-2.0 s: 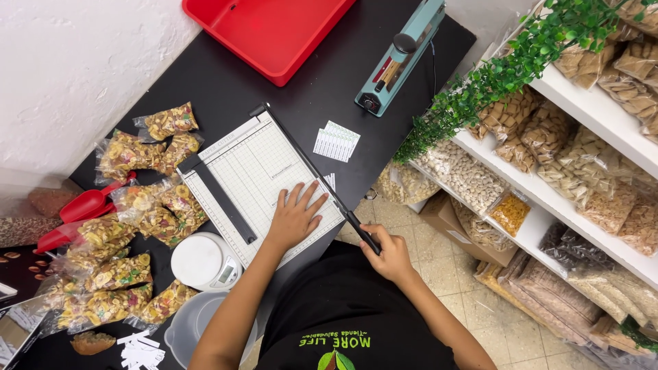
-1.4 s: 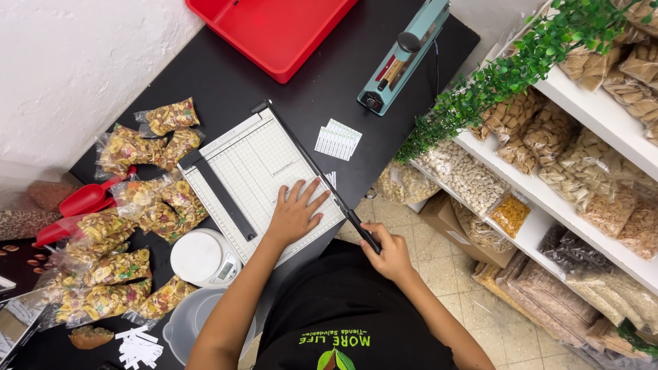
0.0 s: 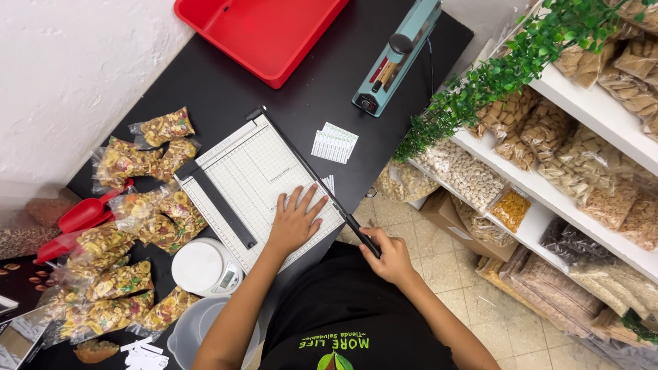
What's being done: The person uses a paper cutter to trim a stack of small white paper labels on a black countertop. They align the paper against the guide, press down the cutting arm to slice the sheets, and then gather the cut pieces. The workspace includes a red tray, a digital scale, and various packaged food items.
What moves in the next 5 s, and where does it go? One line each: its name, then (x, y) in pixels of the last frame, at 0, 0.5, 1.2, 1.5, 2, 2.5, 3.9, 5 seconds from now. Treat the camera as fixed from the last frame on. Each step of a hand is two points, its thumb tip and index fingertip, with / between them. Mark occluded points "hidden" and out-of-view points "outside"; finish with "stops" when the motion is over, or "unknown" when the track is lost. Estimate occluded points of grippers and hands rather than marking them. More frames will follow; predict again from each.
right hand: (364, 247)/(362, 234) (363, 247)/(361, 234) (362, 247)/(360, 233) (362, 248)/(360, 234) (362, 248)/(361, 234) (362, 248)/(362, 236) (360, 249)/(363, 238) (342, 205)/(326, 188)

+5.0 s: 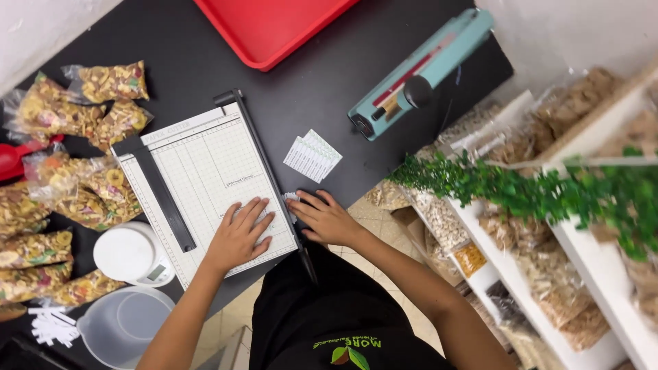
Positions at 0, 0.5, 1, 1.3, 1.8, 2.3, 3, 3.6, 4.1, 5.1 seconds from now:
bunch of cut white label strips: (291, 201) (299, 196) (302, 212) (307, 225) (314, 237) (298, 288) (175, 358) (60, 369) (44, 331) (45, 319)
left hand: (273, 237)/(275, 215) (269, 234)/(271, 211) (264, 241)/(266, 221) (278, 264)/(277, 248) (291, 258)/(288, 250) (293, 286)/(290, 280) (165, 356)/(167, 345) (65, 367)/(65, 360) (47, 334)/(61, 330) (54, 352)/(44, 341)
right hand: (301, 229)/(289, 208) (304, 227)/(293, 206) (310, 235)/(298, 228) (314, 244)/(305, 238) (321, 246)/(313, 245) (304, 289)/(298, 296) outside/(146, 369) outside (166, 323)/(167, 310) (308, 177)/(321, 152)

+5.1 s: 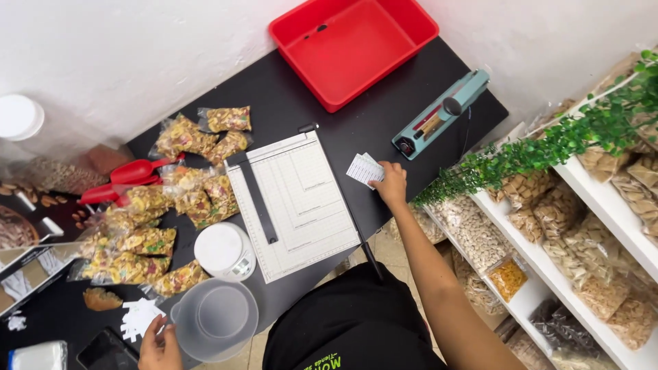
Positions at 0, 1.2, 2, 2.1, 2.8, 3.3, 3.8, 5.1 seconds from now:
white printed label sheet: (363, 171) (329, 201) (333, 207) (334, 207) (336, 211) stops
left hand: (168, 325)/(160, 314) (323, 214)/(323, 198) (339, 227)/(343, 214) stops
right hand: (370, 182)/(379, 162) (390, 229)/(389, 222) (369, 258)/(374, 241) (371, 258)/(375, 240) (370, 252)/(373, 237) stops

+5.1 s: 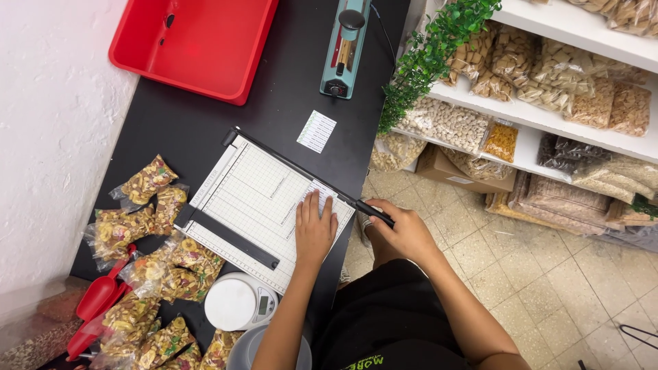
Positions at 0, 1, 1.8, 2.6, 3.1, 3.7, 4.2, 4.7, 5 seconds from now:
right hand: (371, 219)/(364, 201) (372, 220)/(365, 202) (372, 220)/(366, 203) (373, 220)/(365, 203) (373, 221)/(366, 204) (374, 221)/(368, 205) (375, 221)/(370, 205) (376, 223)/(367, 210) (376, 224)/(369, 213)

